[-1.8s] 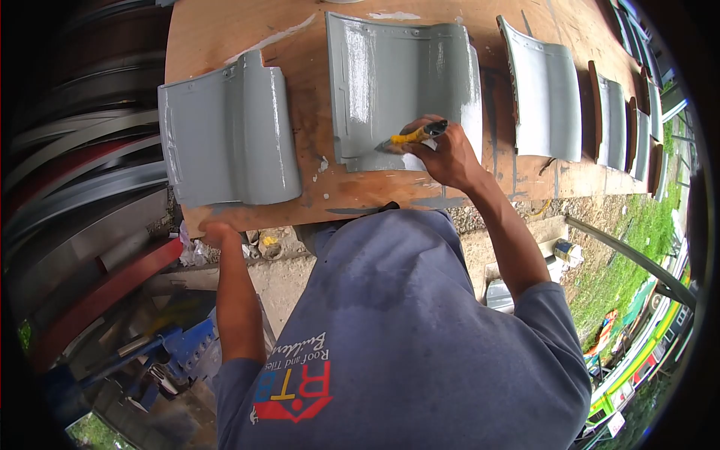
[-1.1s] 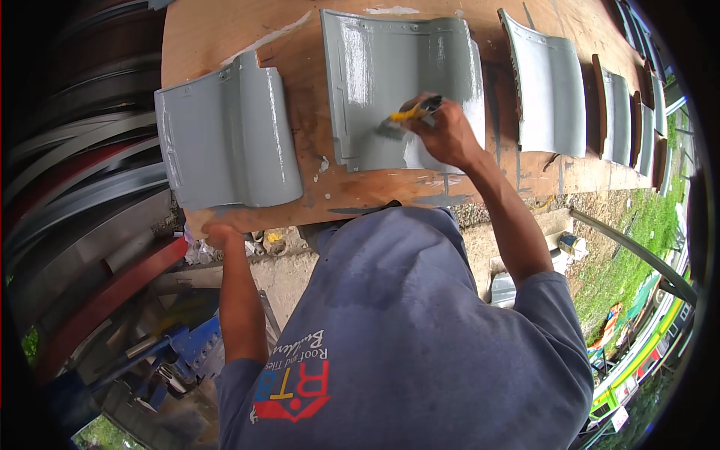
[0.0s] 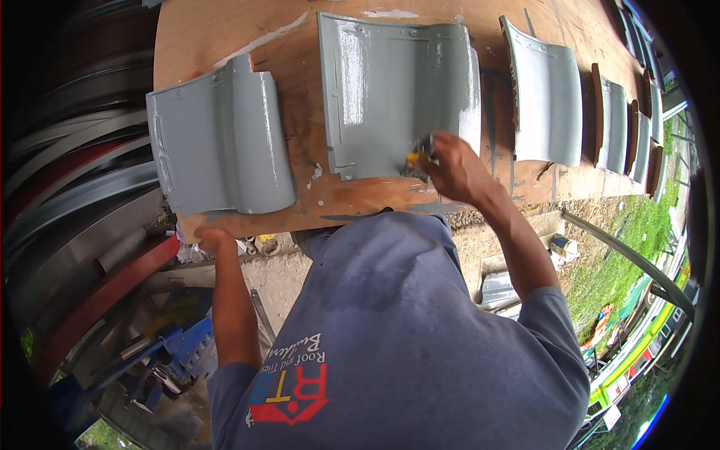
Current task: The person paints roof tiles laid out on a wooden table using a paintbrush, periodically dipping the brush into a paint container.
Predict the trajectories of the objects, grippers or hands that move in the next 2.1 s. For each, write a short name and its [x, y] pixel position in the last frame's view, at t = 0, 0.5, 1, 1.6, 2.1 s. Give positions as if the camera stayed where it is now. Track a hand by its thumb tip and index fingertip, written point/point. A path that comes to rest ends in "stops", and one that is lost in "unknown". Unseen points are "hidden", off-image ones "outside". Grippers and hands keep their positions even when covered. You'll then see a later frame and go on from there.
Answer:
yellow-handled paintbrush: [417, 157] [412, 171] [418, 134] outside outside
right hand: [420, 164]/[421, 157] [423, 169]/[416, 166] [423, 141]/[424, 134] outside outside

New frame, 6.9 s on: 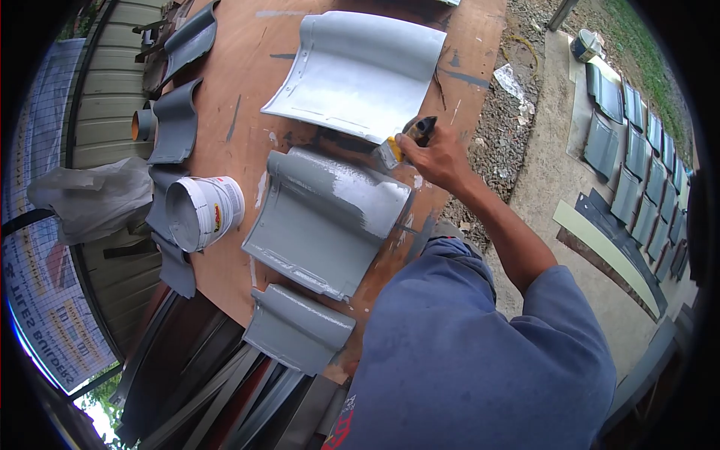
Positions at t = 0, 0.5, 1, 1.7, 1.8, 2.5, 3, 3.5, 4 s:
yellow-handled paintbrush: [401, 143] [436, 168] [271, 174] [166, 241] [167, 245] [160, 214] [320, 182] [380, 206] [278, 150]
right hand: [402, 139]/[416, 148] [436, 156]/[442, 164] [269, 152]/[279, 152] [156, 243]/[161, 229] [156, 246]/[161, 230] [151, 201]/[158, 202] [323, 181]/[321, 169] [387, 203]/[383, 195] [280, 147]/[280, 142]

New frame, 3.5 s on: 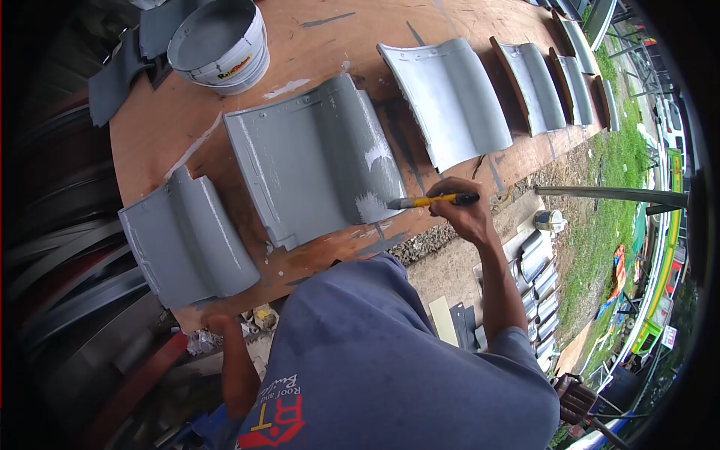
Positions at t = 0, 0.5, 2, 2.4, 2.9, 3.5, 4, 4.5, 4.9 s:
yellow-handled paintbrush: [425, 201] [391, 87] [412, 215] [348, 131] [332, 87] [366, 249] [376, 189] [427, 207] [382, 251]
left hand: [203, 309]/[207, 302] [205, 310]/[208, 302] [199, 309]/[205, 300] [202, 315]/[212, 316] [202, 311]/[211, 316] [204, 312]/[213, 316] [203, 314]/[216, 313] [205, 309]/[211, 306] [202, 307]/[206, 307]
right hand: [438, 205]/[432, 197] [401, 90]/[395, 84] [420, 216]/[419, 208] [352, 128]/[355, 119] [336, 89]/[335, 82] [372, 255]/[369, 247] [372, 186]/[380, 185] [431, 203]/[435, 204] [383, 262]/[387, 260]

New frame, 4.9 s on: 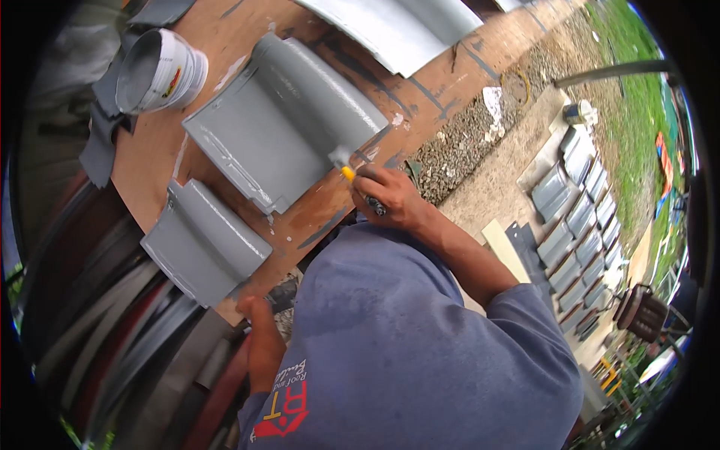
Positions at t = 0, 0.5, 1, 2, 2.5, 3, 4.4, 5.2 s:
yellow-handled paintbrush: [352, 178] [432, 138] [426, 166] [402, 167] [377, 186] [413, 171] [315, 223] [363, 199]
right hand: [361, 190]/[361, 186] [438, 140]/[438, 146] [437, 166]/[432, 172] [418, 163]/[414, 169] [389, 178]/[383, 179] [428, 173]/[423, 179] [328, 243]/[327, 234] [370, 203]/[366, 200]

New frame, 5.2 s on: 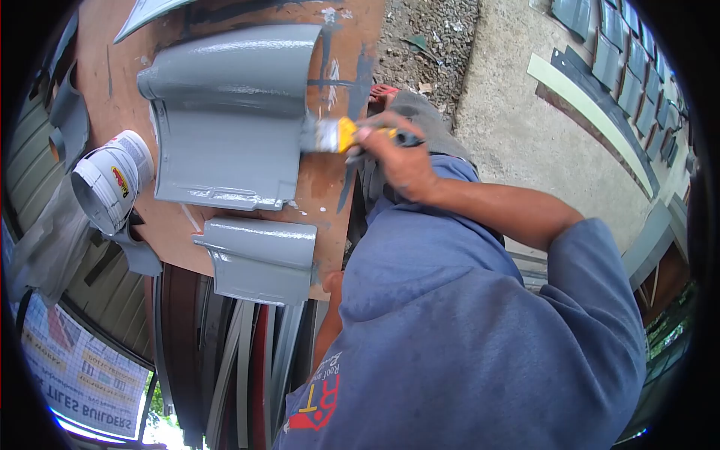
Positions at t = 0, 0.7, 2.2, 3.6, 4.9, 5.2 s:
yellow-handled paintbrush: [352, 135] [327, 185] [274, 240] [150, 169] outside [550, 48]
right hand: [363, 134]/[358, 133] [335, 173]/[335, 179] [293, 237]/[278, 238] [157, 163]/[148, 166] outside [521, 48]/[534, 43]

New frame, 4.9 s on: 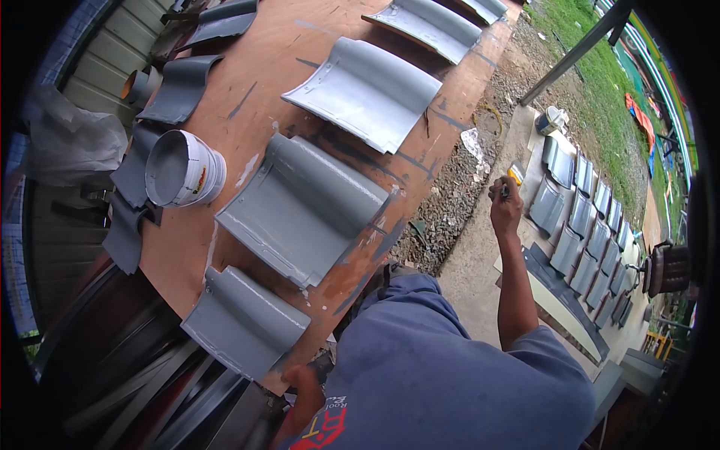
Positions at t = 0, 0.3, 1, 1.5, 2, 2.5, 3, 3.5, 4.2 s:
yellow-handled paintbrush: [511, 181] [504, 238] [514, 194] [542, 152] [506, 65] [492, 47] [500, 14] outside [420, 4]
white bucket of grey paint: [186, 169] [186, 169] [186, 169] [186, 169] [186, 169] [186, 169] [188, 196] [194, 170] [246, 78]
left hand: [285, 375]/[293, 376] [286, 371]/[292, 375] [331, 329]/[340, 328] [365, 209]/[379, 206] [308, 215]/[319, 200] [178, 198]/[179, 198] [169, 219]/[175, 210] [180, 189]/[186, 180] [236, 95]/[240, 91]
right hand: [495, 185]/[498, 182] [486, 238]/[495, 236] [497, 201]/[504, 195] [538, 157]/[537, 157] [506, 82]/[502, 77] [490, 62]/[486, 60] [493, 26]/[494, 24] [411, 9]/[407, 3] [428, 15]/outside

